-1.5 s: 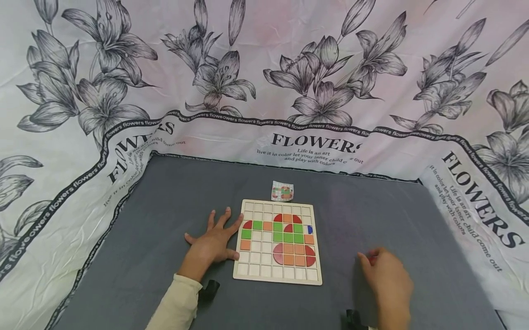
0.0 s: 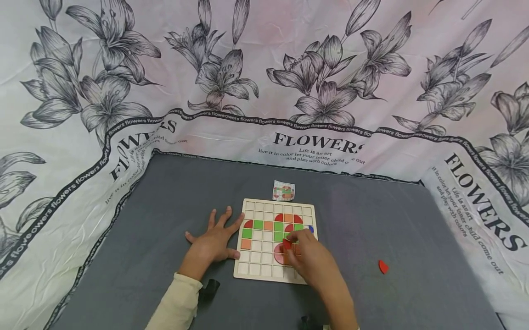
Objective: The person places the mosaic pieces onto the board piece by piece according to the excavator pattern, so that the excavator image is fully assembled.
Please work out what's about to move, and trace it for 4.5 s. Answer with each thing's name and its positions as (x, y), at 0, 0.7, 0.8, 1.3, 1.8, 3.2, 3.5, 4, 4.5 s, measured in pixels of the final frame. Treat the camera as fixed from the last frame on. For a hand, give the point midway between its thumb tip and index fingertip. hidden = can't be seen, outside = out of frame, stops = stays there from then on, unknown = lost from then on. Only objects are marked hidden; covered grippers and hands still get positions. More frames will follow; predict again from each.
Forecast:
red quarter-circle mosaic piece: (287, 245) (246, 256) stops
red quarter-circle mosaic piece: (384, 267) (384, 267) (384, 267) (384, 267) (384, 267) (384, 266) (381, 265) (377, 259) (325, 241)
right hand: (291, 246) (253, 257) (252, 257) (249, 256) (248, 254) (382, 263) (381, 263) (381, 259) (329, 237)

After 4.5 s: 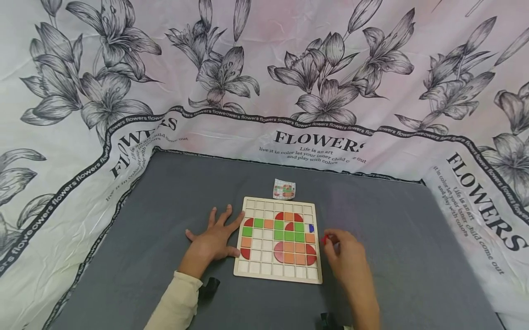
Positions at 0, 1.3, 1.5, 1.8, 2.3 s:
red quarter-circle mosaic piece: (326, 240) (256, 251) (254, 253) (254, 254) hidden
right hand: (329, 236) (258, 250) stops

